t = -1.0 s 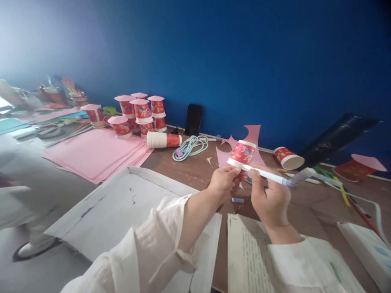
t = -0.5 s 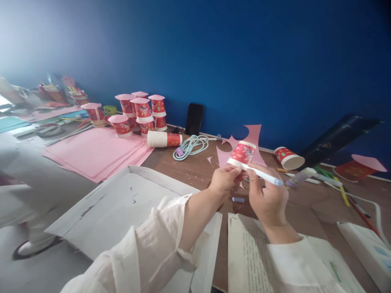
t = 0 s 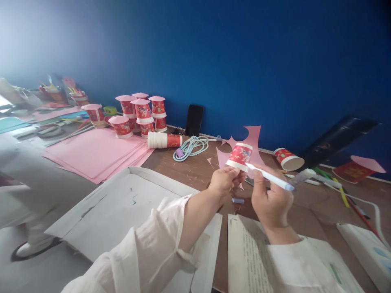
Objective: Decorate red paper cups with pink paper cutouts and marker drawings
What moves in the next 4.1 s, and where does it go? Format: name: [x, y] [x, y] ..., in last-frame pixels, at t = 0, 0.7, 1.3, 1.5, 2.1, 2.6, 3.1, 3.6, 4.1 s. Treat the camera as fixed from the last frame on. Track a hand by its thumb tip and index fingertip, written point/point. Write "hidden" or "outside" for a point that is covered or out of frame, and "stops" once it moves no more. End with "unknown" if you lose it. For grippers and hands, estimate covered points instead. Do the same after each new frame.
white marker with pale blue end: [270, 177] [265, 175] [265, 176] [264, 175] [269, 176] [266, 174] [280, 176] [276, 181] [276, 176]
left hand: [243, 168]/[243, 169] [243, 167]/[242, 170] [244, 166]/[243, 171] [243, 168]/[243, 172] [238, 167]/[242, 169] [241, 168]/[242, 170] [236, 165]/[239, 165] [240, 168]/[244, 169] [240, 167]/[242, 168]
right hand: [256, 172]/[253, 166] [252, 171]/[250, 167] [251, 172]/[248, 168] [251, 171]/[248, 168] [254, 172]/[251, 168] [252, 172]/[249, 168] [266, 169]/[263, 165] [254, 169]/[255, 175] [260, 168]/[258, 170]

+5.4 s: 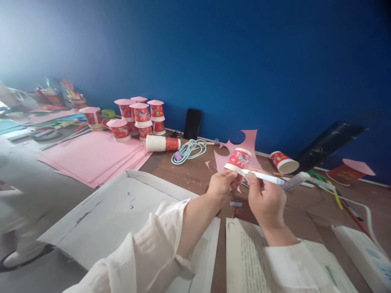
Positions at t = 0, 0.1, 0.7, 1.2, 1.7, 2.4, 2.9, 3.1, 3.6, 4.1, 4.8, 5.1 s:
white marker with pale blue end: [263, 177] [261, 176] [265, 177] [263, 178] [266, 179] [274, 186] [275, 189] [273, 190] [268, 180] [261, 181] stops
right hand: [249, 174]/[247, 170] [249, 174]/[246, 171] [251, 175]/[249, 171] [251, 176]/[249, 171] [253, 176]/[251, 171] [250, 175]/[252, 176] [251, 173]/[256, 175] [249, 174]/[255, 174] [256, 173]/[253, 166] [248, 175]/[245, 170] stops

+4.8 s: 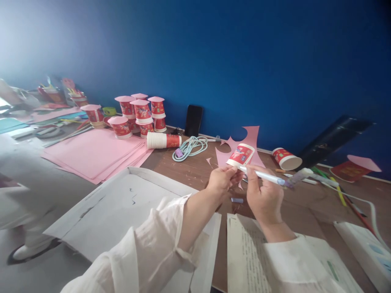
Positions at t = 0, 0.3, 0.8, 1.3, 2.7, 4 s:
white marker with pale blue end: [264, 176] [261, 176] [270, 177] [265, 177] [275, 184] [265, 178]
right hand: [250, 170]/[247, 167] [250, 171]/[246, 168] [256, 170]/[252, 167] [251, 170]/[247, 168] [250, 171]/[255, 173] [251, 172]/[249, 167]

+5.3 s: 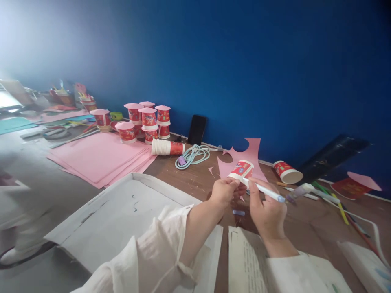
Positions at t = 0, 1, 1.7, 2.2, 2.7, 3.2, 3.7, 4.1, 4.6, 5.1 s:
red patterned paper cup: [242, 171] [243, 172] [243, 170] [244, 168] [241, 165] [255, 173] [253, 171] [244, 167] stops
white marker with pale blue end: [264, 190] [270, 190] [270, 188] [278, 190] [287, 190] [279, 198] [277, 197] [274, 189] [268, 189] [270, 188]
left hand: [241, 179]/[242, 182] [240, 180]/[243, 182] [239, 178]/[242, 181] [240, 177]/[242, 180] [234, 174]/[238, 175] [240, 179]/[244, 182] [245, 181]/[249, 183] [241, 179]/[244, 180] stops
right hand: [250, 184]/[249, 180] [255, 184]/[253, 181] [256, 183]/[253, 181] [261, 184]/[258, 182] [272, 180]/[268, 178] [254, 183]/[262, 189] [259, 180]/[259, 180] [260, 184]/[257, 178] [253, 184]/[251, 179] [254, 184]/[251, 179]

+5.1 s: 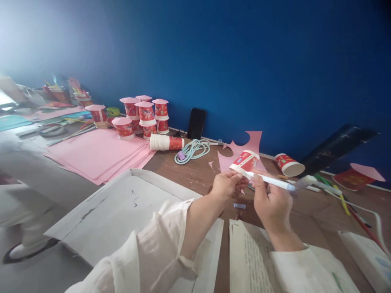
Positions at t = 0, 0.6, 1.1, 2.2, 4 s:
white marker with pale blue end: [271, 181] [277, 183] [274, 182] [272, 182] [282, 192]
right hand: [255, 176]/[252, 172] [262, 177]/[257, 171] [258, 177]/[254, 171] [256, 177]/[253, 172] [257, 176]/[259, 175]

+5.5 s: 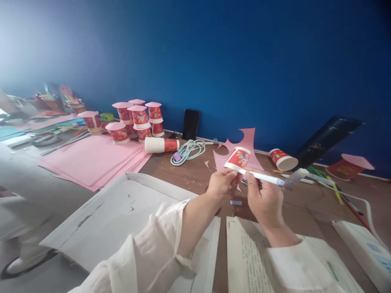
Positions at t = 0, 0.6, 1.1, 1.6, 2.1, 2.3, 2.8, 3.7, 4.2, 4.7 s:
white marker with pale blue end: [263, 177] [265, 178] [273, 177] [265, 177] stops
right hand: [249, 174]/[245, 170] [250, 174]/[247, 170] [257, 173]/[254, 168] [250, 174]/[247, 170] stops

